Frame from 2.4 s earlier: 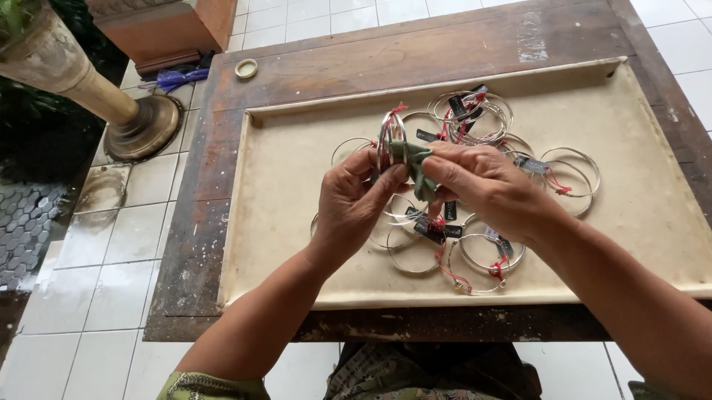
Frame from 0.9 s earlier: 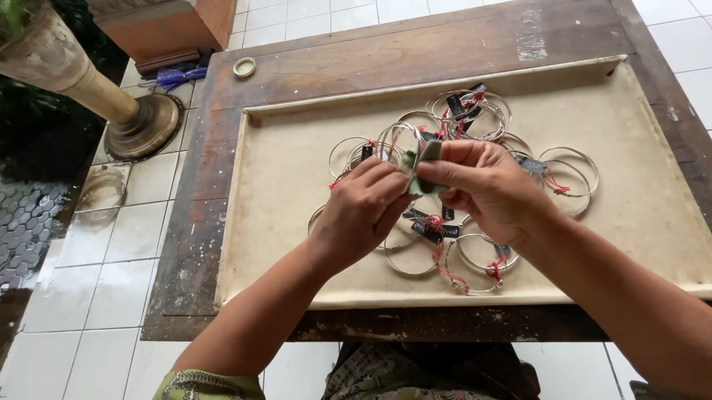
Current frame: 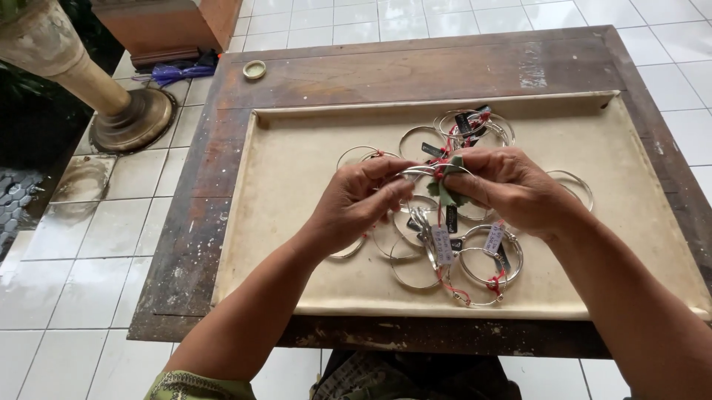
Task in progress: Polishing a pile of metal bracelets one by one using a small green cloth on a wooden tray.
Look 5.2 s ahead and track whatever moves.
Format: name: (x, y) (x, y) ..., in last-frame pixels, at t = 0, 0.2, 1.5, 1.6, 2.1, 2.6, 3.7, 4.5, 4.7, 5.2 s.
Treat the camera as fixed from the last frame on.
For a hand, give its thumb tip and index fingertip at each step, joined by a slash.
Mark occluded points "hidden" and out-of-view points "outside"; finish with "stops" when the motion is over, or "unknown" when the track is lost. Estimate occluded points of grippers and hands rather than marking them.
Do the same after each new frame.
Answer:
small green polishing cloth: (447, 184) (444, 171) (407, 185) (416, 184) (449, 148) (430, 168) (450, 157) (444, 165) (430, 185) (446, 167)
bunch of silver bangles tied with red string: (428, 178) (421, 174) (416, 206) (415, 210) (433, 188) (416, 196) (432, 192) (424, 190) (421, 200) (432, 192)
left hand: (409, 186)/(422, 166) (410, 182)/(411, 175) (427, 213)/(427, 205) (431, 217)/(431, 206) (434, 202)/(439, 201) (433, 212)/(429, 209) (436, 207)/(441, 213) (407, 181)/(415, 210) (412, 189)/(417, 218) (431, 202)/(421, 233)
right hand: (445, 175)/(438, 192) (450, 167)/(439, 181) (426, 182)/(411, 168) (433, 177)/(424, 171) (440, 153)/(444, 151) (447, 168)/(438, 156) (443, 157)/(447, 167) (435, 167)/(435, 153) (435, 176)/(429, 168) (435, 171)/(431, 166)

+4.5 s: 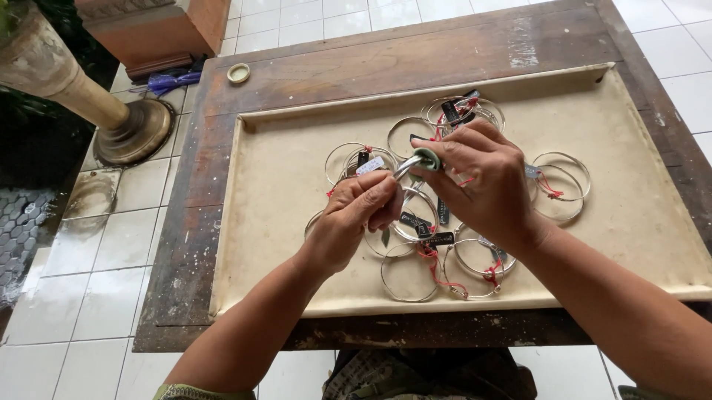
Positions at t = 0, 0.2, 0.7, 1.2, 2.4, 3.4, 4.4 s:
small green polishing cloth: (426, 160) (412, 182) (428, 162) (435, 148) (436, 178) (401, 210) (413, 225)
bunch of silver bangles tied with red string: (407, 187) (406, 197) (414, 189) (417, 176) (398, 170) (379, 164) (375, 158)
left hand: (390, 179)/(400, 208) (395, 187)/(403, 216) (411, 201)/(405, 232) (403, 188)/(424, 212) (372, 185)/(387, 190) (388, 178)/(378, 126) (356, 156)/(370, 111)
right hand: (417, 162)/(416, 148) (417, 172)/(409, 165) (417, 167)/(414, 161) (423, 153)/(419, 165) (423, 184)/(414, 181) (386, 213)/(386, 209) (406, 236)/(392, 218)

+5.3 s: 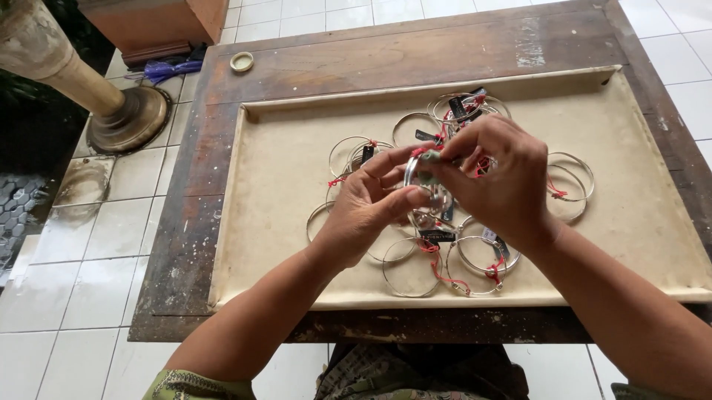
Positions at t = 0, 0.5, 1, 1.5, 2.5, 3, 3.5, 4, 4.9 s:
small green polishing cloth: (429, 160) (432, 167) (430, 166) (434, 158) (418, 178) (428, 172) (443, 156) (450, 180) (473, 125)
bunch of silver bangles tied with red string: (418, 183) (422, 194) (419, 188) (431, 180) (433, 194) (430, 192) (417, 193) (384, 154) (417, 171)
left hand: (422, 194)/(427, 149) (439, 231)/(433, 155) (425, 207)/(433, 154) (441, 232)/(428, 125) (440, 239)/(438, 157) (429, 217)/(435, 168) (403, 178)/(427, 164) (360, 150)/(386, 109) (420, 185)/(431, 169)
right hand: (417, 162)/(445, 159) (421, 174)/(435, 171) (423, 160)/(446, 168) (428, 154)/(435, 144) (417, 170)/(438, 165) (426, 160)/(437, 164) (433, 164)/(426, 155) (444, 196)/(438, 181) (467, 132)/(470, 117)

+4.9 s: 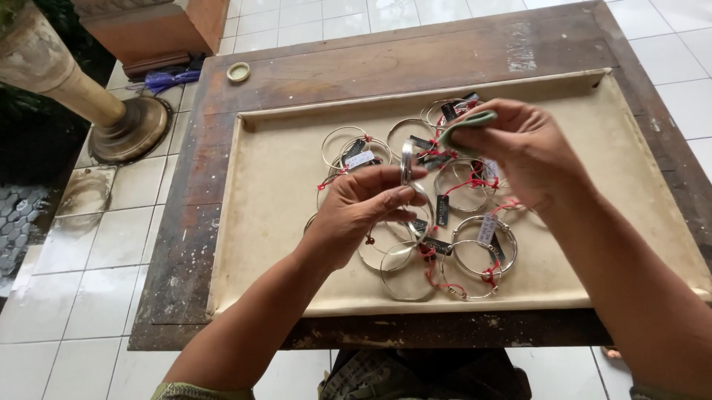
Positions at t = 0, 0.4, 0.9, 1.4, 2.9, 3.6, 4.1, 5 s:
small green polishing cloth: (464, 131) (422, 182) (421, 163) (442, 138) (451, 171) (410, 182) (428, 157) (403, 179)
bunch of silver bangles tied with red string: (409, 178) (389, 164) (415, 185) (409, 172) (413, 177) (397, 176) (402, 190) (382, 168)
left hand: (413, 192)/(423, 175) (408, 195)/(407, 165) (430, 212)/(421, 165) (426, 208)/(414, 152) (415, 199)/(414, 188) (369, 151)/(378, 155) (408, 189)/(407, 176) (402, 186)/(390, 175)
right hand: (459, 138)/(461, 124) (434, 176)/(433, 168) (423, 157)/(429, 151) (446, 139)/(454, 131) (456, 169)/(454, 157) (422, 180)/(428, 178) (433, 157)/(445, 142) (422, 161)/(398, 179)

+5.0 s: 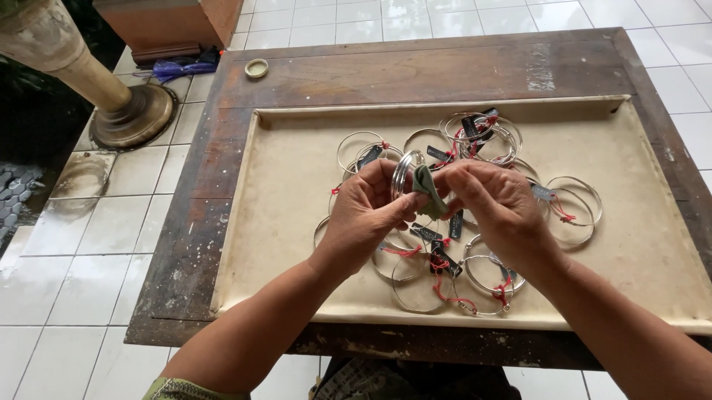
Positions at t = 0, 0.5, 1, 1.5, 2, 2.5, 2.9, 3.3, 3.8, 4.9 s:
small green polishing cloth: (428, 191) (428, 190) (429, 179) (449, 179) (494, 132) (473, 145) (424, 164) (431, 188) (425, 183) (436, 172)
bunch of silver bangles tied with red string: (406, 178) (402, 174) (404, 176) (402, 174) (428, 182) (438, 188) (425, 200) (436, 224) (453, 208) (443, 212)
left hand: (425, 198)/(413, 186) (415, 187)/(410, 181) (412, 190)/(413, 185) (410, 186)/(410, 174) (426, 198)/(436, 189) (438, 220)/(442, 199) (429, 207)/(425, 204) (440, 225)/(440, 229) (460, 248)/(462, 247) (444, 217)/(443, 222)
right hand: (451, 175)/(422, 190) (433, 203)/(433, 192) (439, 195)/(441, 156) (461, 162)/(449, 157) (512, 126)/(523, 119) (491, 140)/(486, 131) (460, 183)/(436, 176) (435, 194)/(426, 178) (435, 181)/(424, 198) (442, 185)/(445, 158)

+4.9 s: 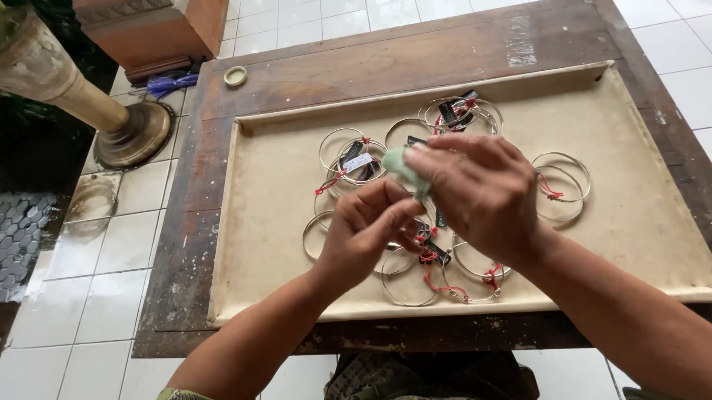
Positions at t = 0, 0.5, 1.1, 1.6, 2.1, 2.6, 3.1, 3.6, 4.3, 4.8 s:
small green polishing cloth: (403, 167) (419, 158) (409, 160) (399, 172) (412, 153) (420, 160) (424, 156) (415, 162) (419, 160) (413, 155)
bunch of silver bangles tied with red string: (416, 206) (424, 186) (417, 194) (411, 214) (423, 193) (423, 188) (422, 189) (411, 196) (418, 191) (419, 194)
left hand: (416, 211)/(418, 216) (418, 200)/(437, 211) (410, 197)/(428, 219) (415, 202)/(423, 222) (411, 196)/(428, 210) (411, 193)/(431, 205) (408, 192)/(429, 199) (394, 181)/(420, 194) (407, 193)/(426, 201) (410, 201)/(424, 207)
right hand: (411, 179)/(410, 152) (425, 153)/(409, 166) (426, 162)/(411, 145) (401, 192)/(392, 164) (428, 148)/(416, 145) (428, 153)/(416, 166) (439, 153)/(426, 156) (425, 164)/(413, 156) (430, 157)/(428, 187) (432, 153)/(418, 166)

